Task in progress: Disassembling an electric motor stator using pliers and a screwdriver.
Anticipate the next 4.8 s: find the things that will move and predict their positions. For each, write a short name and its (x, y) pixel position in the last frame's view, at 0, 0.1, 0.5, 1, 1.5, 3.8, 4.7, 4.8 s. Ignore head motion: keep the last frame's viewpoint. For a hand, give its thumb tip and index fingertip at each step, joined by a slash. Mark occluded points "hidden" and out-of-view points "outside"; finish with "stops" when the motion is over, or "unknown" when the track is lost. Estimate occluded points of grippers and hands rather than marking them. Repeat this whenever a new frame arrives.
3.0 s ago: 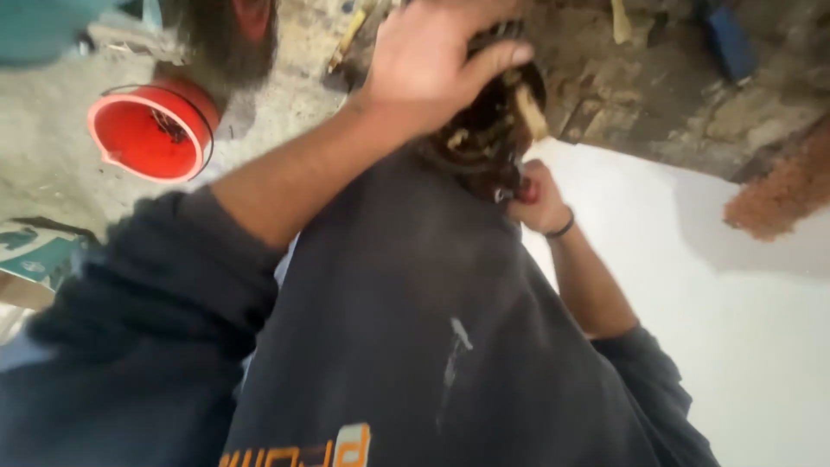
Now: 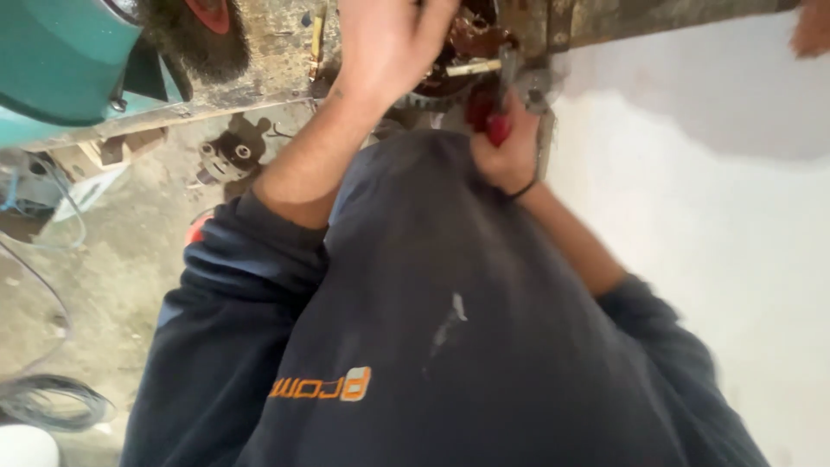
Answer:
round metal motor stator: hidden (444, 56) (444, 43) (405, 51) (397, 46) (424, 13) (416, 58) (415, 61)
red-handled pliers: (495, 106) (498, 118) (556, 11) outside outside stops
blue-handled screwdriver: outside outside outside outside outside (508, 144) (482, 162) (481, 161)
copper winding bundle with paper insulation: (477, 49) (484, 52) outside outside outside hidden hidden hidden
copper winding bundle with paper insulation: hidden hidden hidden hidden hidden (387, 42) (421, 65) (422, 69)
right hand: (486, 128)/(494, 100) (488, 138)/(491, 109) (550, 79)/(529, 7) (582, 26)/outside (491, 97)/outside (524, 189)/(538, 153) (483, 193)/(492, 172) (480, 190)/(490, 170)

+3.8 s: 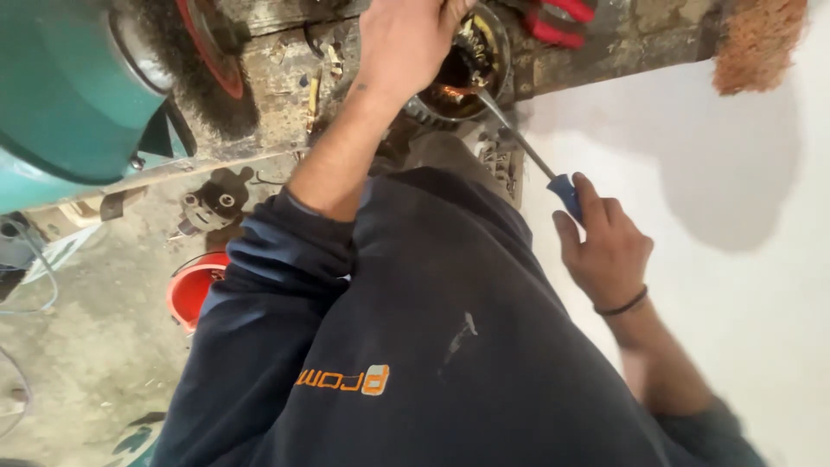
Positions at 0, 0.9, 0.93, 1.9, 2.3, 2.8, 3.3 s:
round metal motor stator: (460, 67) (452, 105) (452, 107) (454, 104) (478, 78) (501, 127) (516, 125)
red-handled pliers: (547, 16) (547, 16) (547, 16) (547, 16) (547, 16) (547, 16) (627, 62)
blue-handled screwdriver: (545, 171) (518, 187) (516, 187) (501, 181) (601, 182) (641, 54) outside
copper winding bundle with paper insulation: (462, 91) (473, 108) (472, 112) (466, 115) (483, 120) (505, 126) (528, 133)
left hand: outside (502, 5)/(465, 26) (502, 4)/(470, 24) (490, 2)/(461, 28) (518, 59)/(510, 0) (535, 121)/(516, 45) (543, 70)/(526, 46)
right hand: (570, 207)/(582, 175) (522, 217)/(528, 198) (519, 215)/(525, 196) (508, 205)/(516, 196) (587, 205)/(601, 199) (642, 77)/(663, 65) (625, 90)/(647, 26)

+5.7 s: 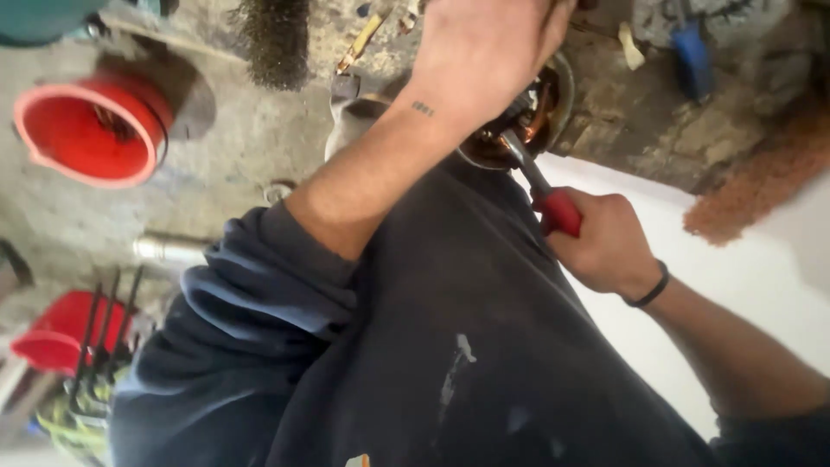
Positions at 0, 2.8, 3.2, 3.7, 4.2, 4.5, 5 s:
round metal motor stator: (516, 114) hidden (482, 141) (504, 122) (507, 97) (533, 111) (575, 130)
red-handled pliers: (545, 192) (488, 223) (537, 172) (653, 185) (660, 43) (649, 72) (628, 197)
copper winding bundle with paper insulation: (534, 119) (510, 182) (491, 111) (627, 132) stops
right hand: (554, 235)/(543, 209) (481, 252)/(458, 222) (556, 233)/(508, 197) (653, 225)/(647, 146) (700, 71)/outside (704, 86)/(712, 25) (636, 247)/(645, 214)

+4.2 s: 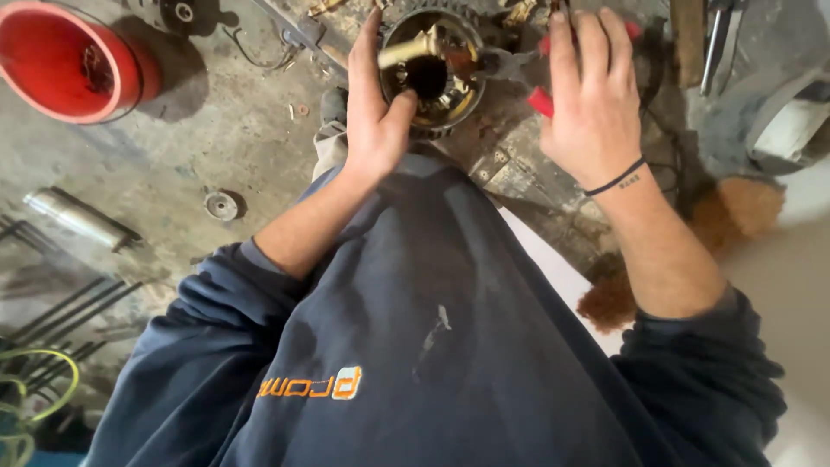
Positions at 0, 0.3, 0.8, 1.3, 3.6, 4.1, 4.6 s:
round metal motor stator: (429, 73) (446, 87) (472, 107) (467, 88) (476, 94) hidden hidden
red-handled pliers: (538, 75) (530, 98) (503, 187) (506, 173) (490, 177) (481, 176) (472, 194)
copper winding bundle with paper insulation: (456, 60) (456, 60) (456, 60) (456, 60) (456, 60) (456, 60) (461, 80)
left hand: (401, 98)/(367, 21) (413, 106)/(399, 16) (455, 81)/(517, 39) (464, 52)/(486, 30) (505, 45)/(477, 39) unknown
right hand: (559, 99)/(567, 24) (561, 113)/(564, 57) (502, 228)/(513, 207) (508, 200)/(536, 163) (485, 217)/(483, 200) (473, 205)/(474, 191) (468, 221)/(466, 207)

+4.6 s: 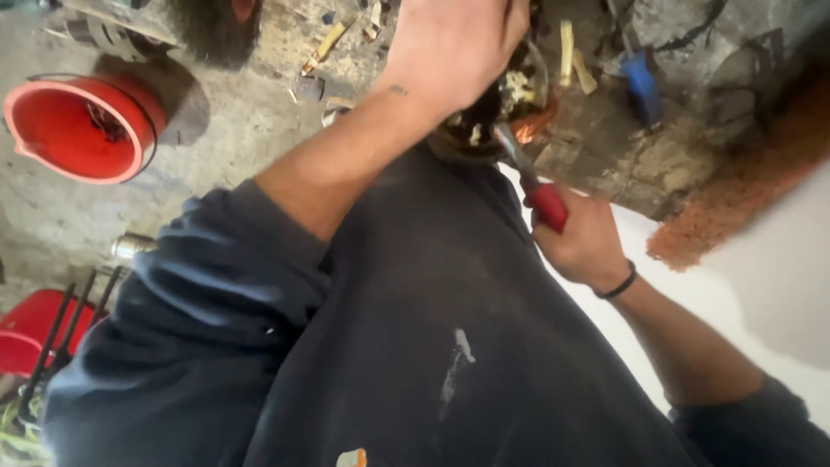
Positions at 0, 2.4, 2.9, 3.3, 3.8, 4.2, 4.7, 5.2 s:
round metal motor stator: hidden (482, 105) (506, 96) (531, 87) (564, 75) stops
red-handled pliers: (537, 189) (531, 168) (544, 177) (609, 226) (634, 160) (694, 145) (728, 107) (721, 83)
copper winding bundle with paper insulation: (533, 125) (542, 111) (569, 72) (726, 113) (742, 46) outside outside outside
right hand: (540, 223)/(532, 206) (531, 189)/(535, 181) (547, 219)/(530, 202) (584, 270)/(556, 248) (604, 206)/(601, 142) (686, 203)/(650, 138) (737, 164)/(699, 106) (699, 112)/(730, 65)

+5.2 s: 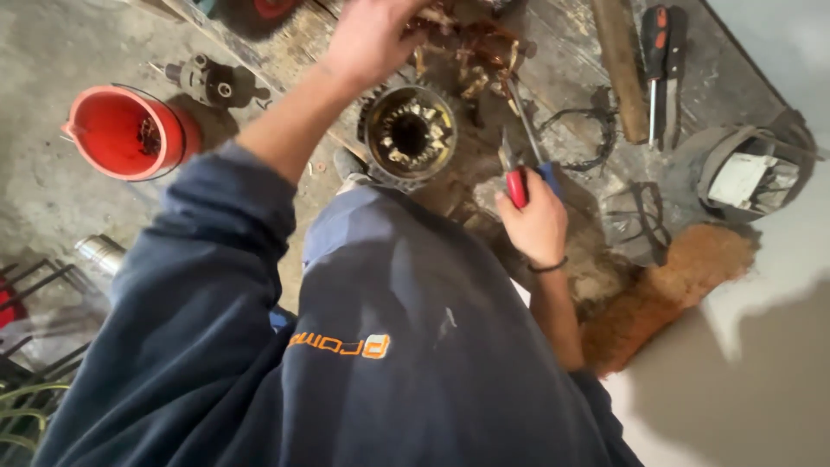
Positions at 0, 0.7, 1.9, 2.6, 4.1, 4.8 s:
red-handled pliers: (514, 175) (493, 175) (511, 167) (491, 178) (503, 164) (508, 162)
right hand: (500, 190)/(520, 166) (479, 186)/(503, 164) (494, 187)/(511, 161) (481, 190)/(497, 169) (493, 178)/(503, 166) (495, 191)/(518, 152)

